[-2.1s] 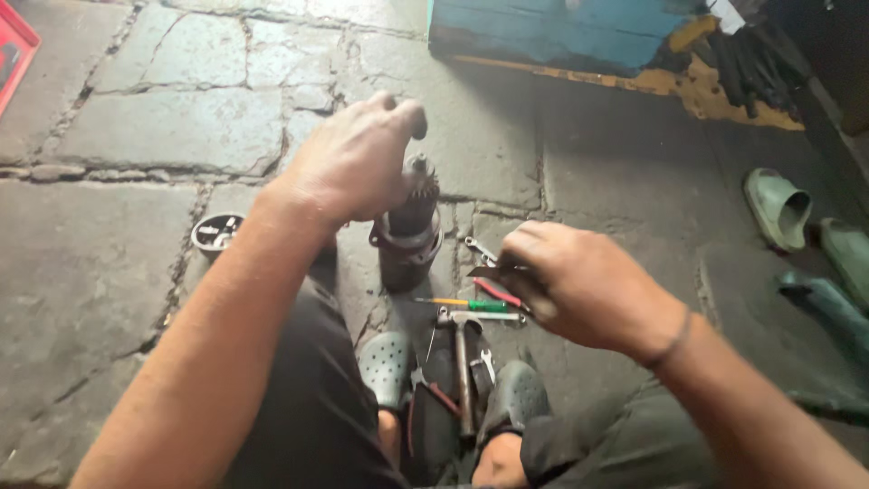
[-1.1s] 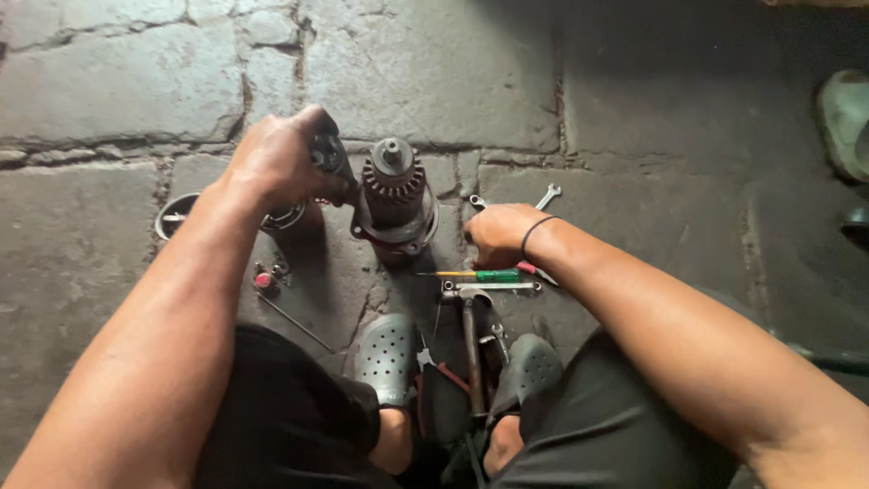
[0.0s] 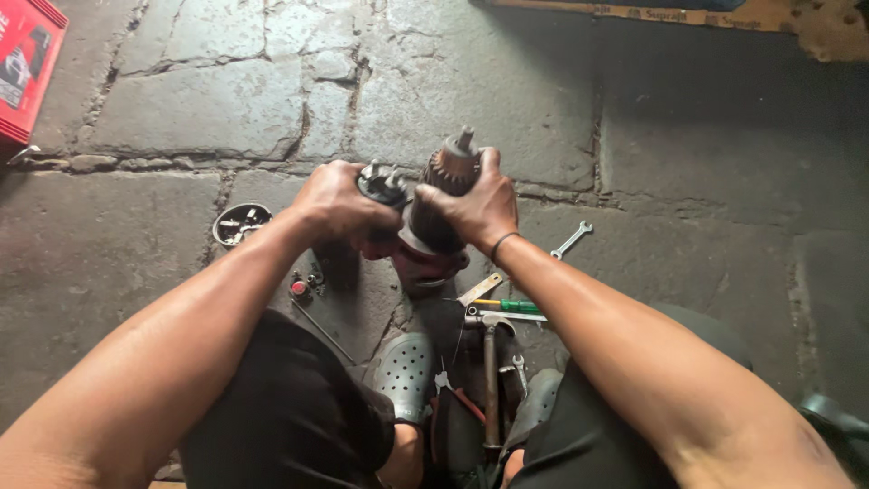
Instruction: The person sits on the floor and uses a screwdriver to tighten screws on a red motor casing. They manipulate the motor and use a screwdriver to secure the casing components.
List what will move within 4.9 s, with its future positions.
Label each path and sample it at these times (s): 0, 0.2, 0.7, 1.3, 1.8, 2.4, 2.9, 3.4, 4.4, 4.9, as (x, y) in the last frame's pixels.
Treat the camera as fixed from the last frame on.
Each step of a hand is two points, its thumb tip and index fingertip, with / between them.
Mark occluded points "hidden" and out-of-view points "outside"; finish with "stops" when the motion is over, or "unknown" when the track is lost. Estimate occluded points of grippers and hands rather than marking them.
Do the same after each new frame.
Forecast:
starter motor with red casing: (428, 228) (430, 224) (432, 228) (436, 227) (430, 220) (431, 219) (431, 217) (426, 218) (432, 206) (401, 191)
left hand: (392, 222)/(382, 206) (413, 212)/(366, 214) (417, 208)/(398, 188) (420, 198)/(412, 177) (425, 177)/(399, 165) (423, 175)/(404, 161) (425, 162)/(411, 173) (421, 176)/(388, 165) (388, 126)/(403, 170) (250, 317)/(198, 363)
right hand: (421, 191)/(476, 159) (420, 174)/(472, 149) (413, 179)/(459, 153) (426, 186)/(462, 151) (429, 209)/(470, 162) (437, 210)/(471, 159) (440, 213)/(458, 166) (432, 231)/(465, 174) (396, 232)/(441, 174) (374, 234)/(397, 189)

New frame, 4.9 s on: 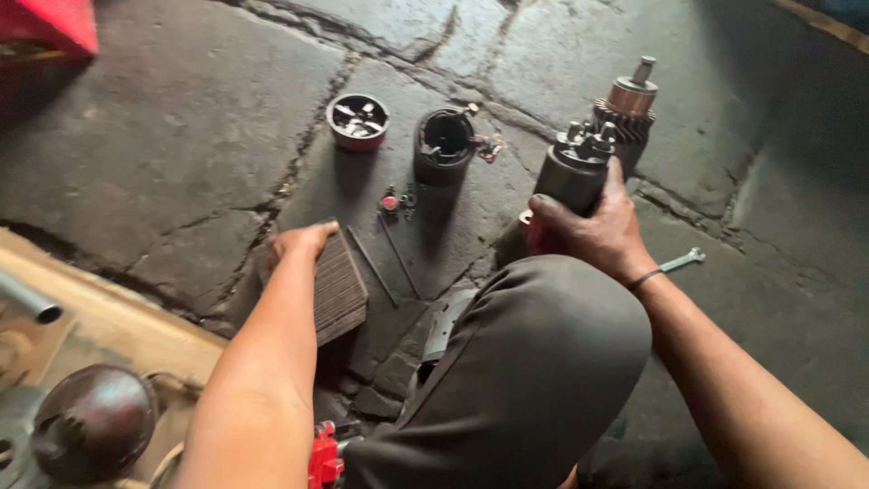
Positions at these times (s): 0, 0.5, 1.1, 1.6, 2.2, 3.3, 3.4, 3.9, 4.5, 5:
starter motor with red casing: (587, 170) (570, 160) (605, 164) (662, 199) (850, 363) (607, 261) (603, 261) (588, 250) (568, 242) (603, 255)
green and yellow screwdriver: (680, 365) (680, 365) (680, 365) (680, 365) (680, 365) (680, 365) (680, 365) (680, 365) (680, 365) (631, 351)
dark wooden block: (326, 285) (282, 273) (353, 271) (388, 161) (663, 268) (654, 360) stops
left hand: (335, 219)/(271, 242) (303, 251)/(218, 280) (345, 262)/(289, 278) (383, 139)/(334, 119) (607, 135)/(543, 127) (648, 129)/(606, 126) (650, 122)/(609, 118) (644, 132)/(607, 120) (631, 128)/(575, 106) (659, 145)/(598, 135)
right hand: (538, 204)/(576, 164) (513, 185)/(556, 153) (546, 179)/(574, 153) (625, 152)/(644, 134) outside/(868, 243) (629, 137)/(598, 157) (626, 141)/(594, 159) (709, 181)/(678, 180) (638, 353)/(641, 340) (600, 344)/(592, 318)

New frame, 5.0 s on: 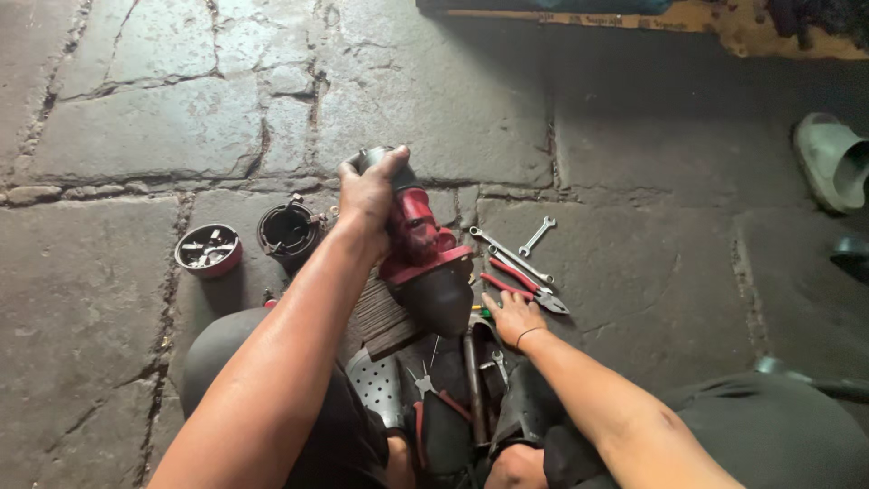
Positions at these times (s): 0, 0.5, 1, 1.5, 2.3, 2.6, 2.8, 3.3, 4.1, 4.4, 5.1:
starter motor with red casing: (422, 247) (423, 245) (425, 263) (440, 252) (434, 239) stops
green and yellow screwdriver: (482, 311) (487, 315) (518, 305) (605, 316) (566, 200) (560, 199) (559, 198) (552, 202) (547, 183) (564, 191) (550, 181)
left hand: (403, 149)/(372, 158) (408, 146)/(349, 147) (449, 176)/(430, 180) (438, 164)/(425, 183) (442, 219)/(387, 196) (444, 220)/(389, 193) (443, 219)/(390, 192) (440, 229)/(394, 188) (440, 239)/(395, 192) (444, 234)/(402, 188) (442, 235)/(403, 196)
right hand: (504, 318)/(489, 300) (508, 314)/(508, 311) (558, 264)/(558, 256) (643, 300)/(634, 289) (628, 197)/(602, 213) (626, 199)/(601, 212) (624, 200)/(603, 214) (607, 206)/(589, 222) (585, 171)/(602, 205) (580, 173)/(584, 211) (587, 156)/(596, 188)

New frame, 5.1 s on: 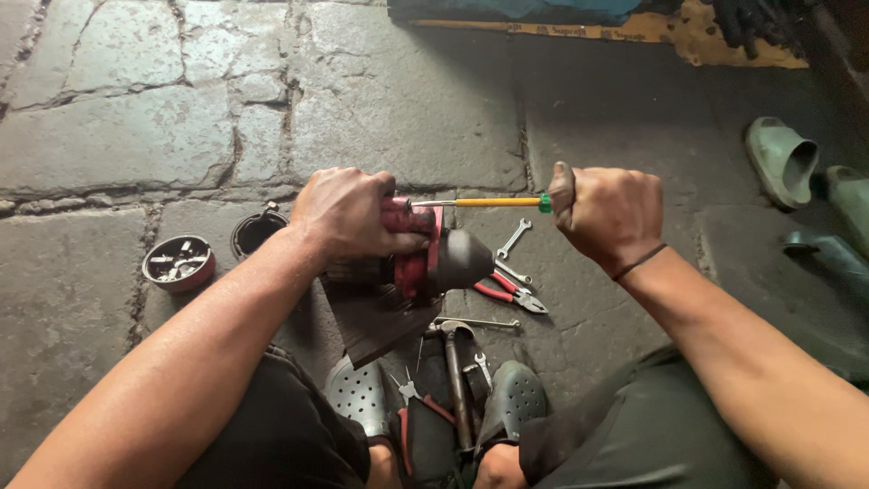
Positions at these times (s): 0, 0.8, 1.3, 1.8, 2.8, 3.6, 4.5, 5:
green and yellow screwdriver: (532, 201) (528, 207) (525, 198) (525, 205) (520, 218) (519, 221) (522, 217) (521, 226)
left hand: (420, 247)/(377, 209) (411, 213)/(408, 194) (434, 236)/(390, 216) (434, 238)/(396, 217) (425, 250)/(400, 204) (413, 247)/(380, 216) stops
right hand: (556, 165)/(567, 195) (540, 176)/(553, 211) (545, 171)/(559, 195) (539, 176)/(547, 202) (535, 231)/(527, 218) (540, 224)/(530, 220) (540, 234)/(541, 211) (534, 246)/(535, 216)

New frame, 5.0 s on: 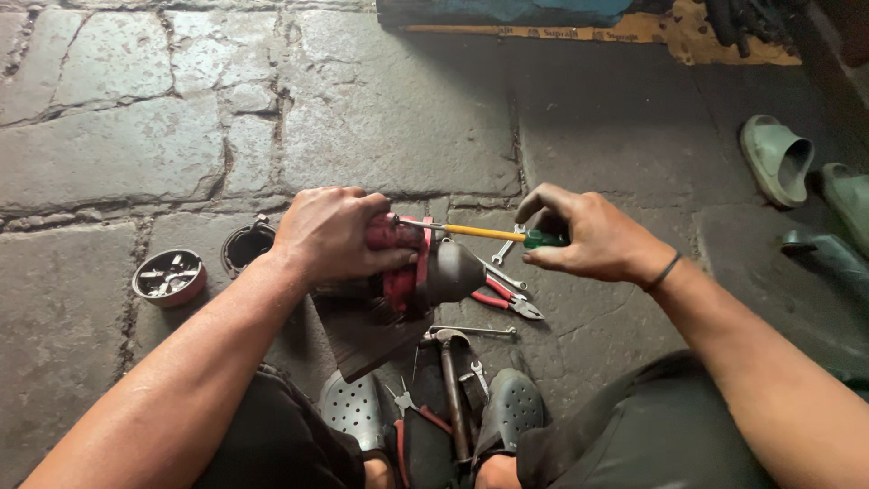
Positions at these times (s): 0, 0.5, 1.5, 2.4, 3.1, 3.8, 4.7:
green and yellow screwdriver: (513, 235) (514, 230) (403, 187) (409, 180) (411, 185) (413, 175) (494, 243)
left hand: (405, 259)/(374, 222) (411, 256)/(380, 222) (409, 254)/(380, 221) (407, 251)/(378, 220) (408, 254)/(381, 221) (405, 251)/(382, 220) (411, 241)/(367, 232)
right hand: (527, 256)/(528, 224) (528, 247)/(527, 219) (400, 223)/(407, 213) (403, 218)/(408, 214) (405, 222)/(408, 214) (405, 211)/(408, 207) (500, 242)/(485, 244)

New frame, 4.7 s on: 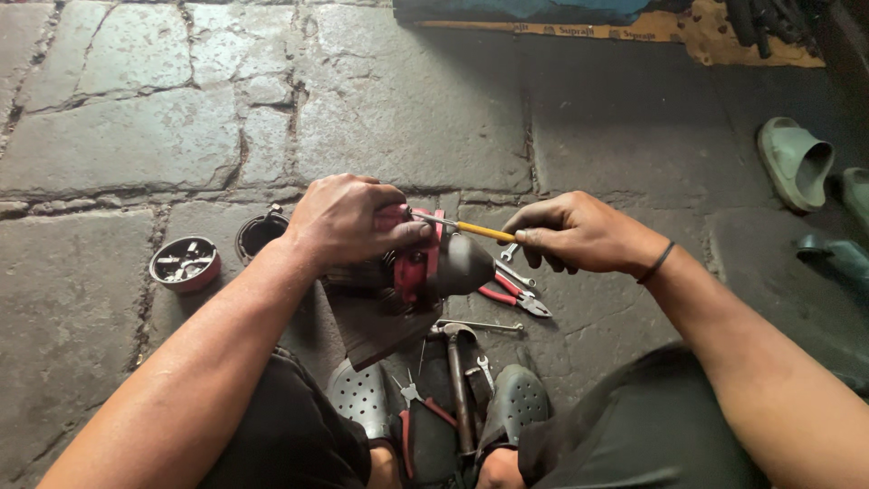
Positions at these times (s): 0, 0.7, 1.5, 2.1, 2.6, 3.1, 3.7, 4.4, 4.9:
green and yellow screwdriver: (511, 238) (499, 226) (519, 250) (521, 250) (520, 250) (518, 217) (515, 244) stops
right hand: (518, 237)/(502, 239) (506, 235)/(506, 229) (511, 241)/(500, 258) (513, 240)/(502, 256) (510, 239)/(501, 256) (519, 224)/(508, 226) (506, 237)/(490, 247) stops

